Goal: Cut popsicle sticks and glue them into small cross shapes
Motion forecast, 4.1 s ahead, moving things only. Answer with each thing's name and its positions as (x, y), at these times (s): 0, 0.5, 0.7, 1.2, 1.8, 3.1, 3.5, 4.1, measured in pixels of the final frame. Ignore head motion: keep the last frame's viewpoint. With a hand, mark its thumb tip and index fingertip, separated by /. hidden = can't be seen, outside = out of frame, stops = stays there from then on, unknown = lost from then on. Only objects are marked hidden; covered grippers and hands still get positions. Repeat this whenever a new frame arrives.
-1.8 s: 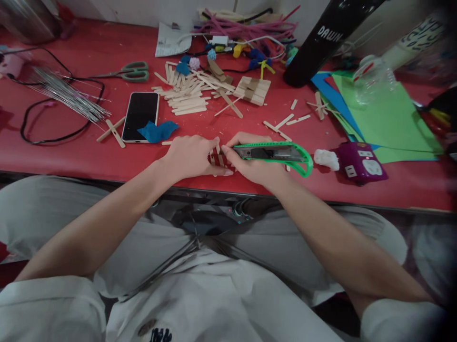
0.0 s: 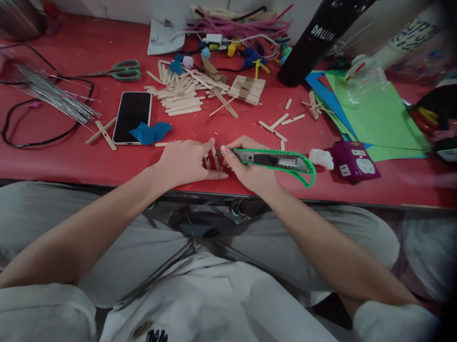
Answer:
green utility knife: (272, 161) (267, 161) (264, 157) (266, 164) (274, 156) (266, 164) (265, 167) (285, 151)
right hand: (223, 150)/(227, 158) (219, 149)/(223, 159) (217, 146)/(223, 158) (218, 150)/(224, 162) (225, 145)/(231, 157) (218, 149)/(224, 161) (218, 151)/(223, 163) (229, 143)/(234, 152)

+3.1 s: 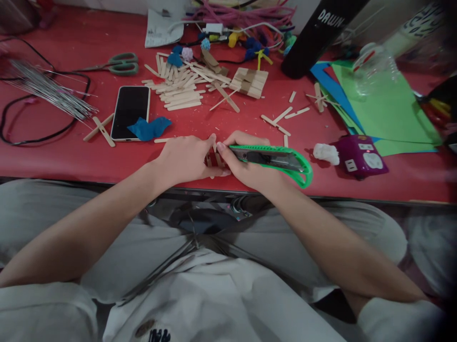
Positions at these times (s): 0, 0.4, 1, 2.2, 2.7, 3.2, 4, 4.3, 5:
green utility knife: (268, 160) (268, 162) (289, 145) (276, 158) (275, 159) (278, 160) (276, 157) (275, 159) (281, 139)
left hand: (224, 172)/(212, 143) (225, 171)/(213, 142) (226, 172)/(215, 140) (217, 182)/(213, 160) (216, 182)/(214, 157) (216, 182)/(218, 150) (216, 183)/(214, 157) (215, 182)/(217, 153) (209, 182)/(216, 142)
right hand: (218, 144)/(225, 157) (218, 146)/(224, 159) (230, 137)/(235, 148) (217, 161)/(218, 160) (218, 161)/(219, 162) (220, 160)/(223, 162) (218, 160)/(221, 161) (218, 161)/(221, 163) (235, 129)/(228, 132)

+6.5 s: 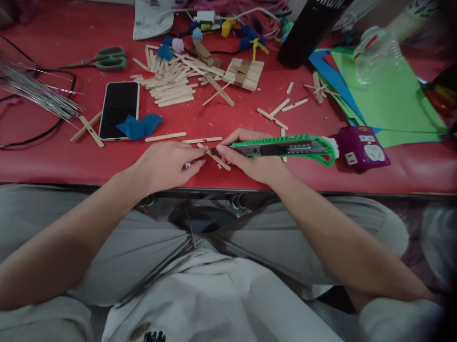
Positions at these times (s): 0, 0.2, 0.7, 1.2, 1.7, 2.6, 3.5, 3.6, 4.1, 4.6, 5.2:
green utility knife: (278, 148) (278, 149) (275, 156) (275, 155) (275, 156) (274, 161) (275, 165) (274, 166) (278, 152) (281, 147) (281, 149)
small white cap: (188, 165) (189, 165) (191, 158) (193, 152) (195, 146) (196, 145) (196, 144) (196, 145) (192, 147) stops
left hand: (201, 163)/(203, 159) (201, 163)/(202, 162) (199, 159)/(207, 158) (202, 159)/(206, 157) (208, 147)/(203, 147) (209, 146)/(201, 147) (210, 146)/(200, 147) (210, 145)/(200, 147) (208, 151)/(205, 147) (206, 150)/(203, 148) (207, 152)/(202, 150)

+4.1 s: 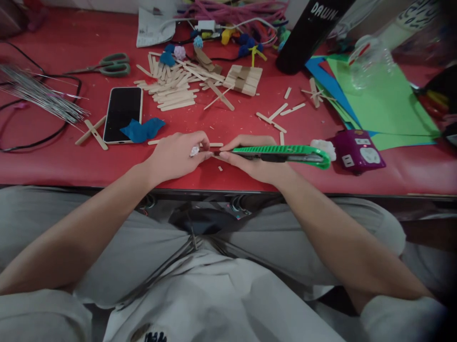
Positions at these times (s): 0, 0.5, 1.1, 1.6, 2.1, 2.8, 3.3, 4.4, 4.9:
green utility knife: (277, 155) (280, 150) (280, 152) (279, 146) (277, 140) (289, 137) (282, 143) (282, 148) (283, 147)
small white cap: (194, 150) (196, 149) (197, 152) (194, 153) (194, 157) (198, 162) stops
left hand: (210, 154)/(207, 150) (207, 153)/(205, 151) (208, 154)/(203, 153) (206, 162)/(203, 159) (212, 176)/(201, 158) (219, 182)/(215, 155) (222, 183)/(217, 144) stops
right hand: (220, 156)/(221, 157) (224, 151)/(223, 152) (224, 145)/(228, 152) (222, 143)/(226, 150) (222, 137)/(224, 144) (229, 154)/(232, 153) (224, 156)/(228, 157) stops

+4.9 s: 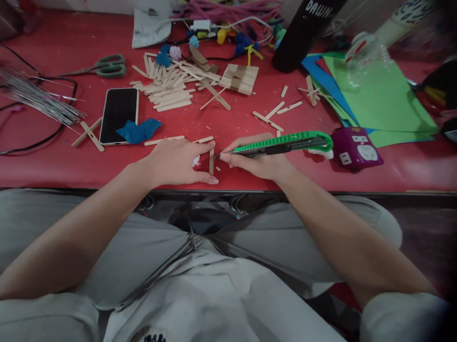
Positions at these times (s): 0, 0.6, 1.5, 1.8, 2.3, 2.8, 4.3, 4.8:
green utility knife: (278, 145) (277, 149) (279, 148) (282, 145) (283, 143) (275, 144) (277, 130) (302, 100)
left hand: (218, 183)/(214, 144) (217, 183)/(214, 145) (217, 183)/(214, 144) (215, 182)/(213, 142) (212, 179)/(211, 148) (214, 180)/(210, 145) (213, 181)/(207, 153) (213, 181)/(212, 144)
right hand: (221, 158)/(222, 159) (220, 160)/(220, 161) (223, 160)/(223, 161) (225, 153)/(226, 156) (224, 151)/(226, 156) (217, 153)/(218, 154) (211, 150)/(220, 152) (274, 87)/(268, 100)

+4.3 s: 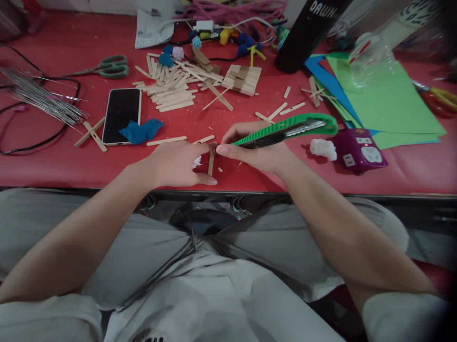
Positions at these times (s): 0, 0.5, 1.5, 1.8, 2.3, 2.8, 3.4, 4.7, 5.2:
green utility knife: (281, 131) (308, 101) (267, 132) (268, 128) (268, 128) (266, 126) (268, 131) (276, 141) (270, 136)
left hand: (215, 182)/(210, 154) (216, 182)/(214, 144) (217, 184)/(213, 144) (217, 182)/(212, 145) (218, 183)/(210, 151) (222, 185)/(208, 156) (219, 186)/(211, 153) (217, 186)/(210, 157) (218, 186)/(212, 147)
right hand: (214, 151)/(222, 152) (280, 87)/(273, 100) (355, 50)/(273, 132) (369, 31)/(274, 136) (328, 42)/(271, 135) (303, 59)/(263, 141) (328, 46)/(270, 139) (335, 72)/(280, 150) (341, 58)/(275, 144)

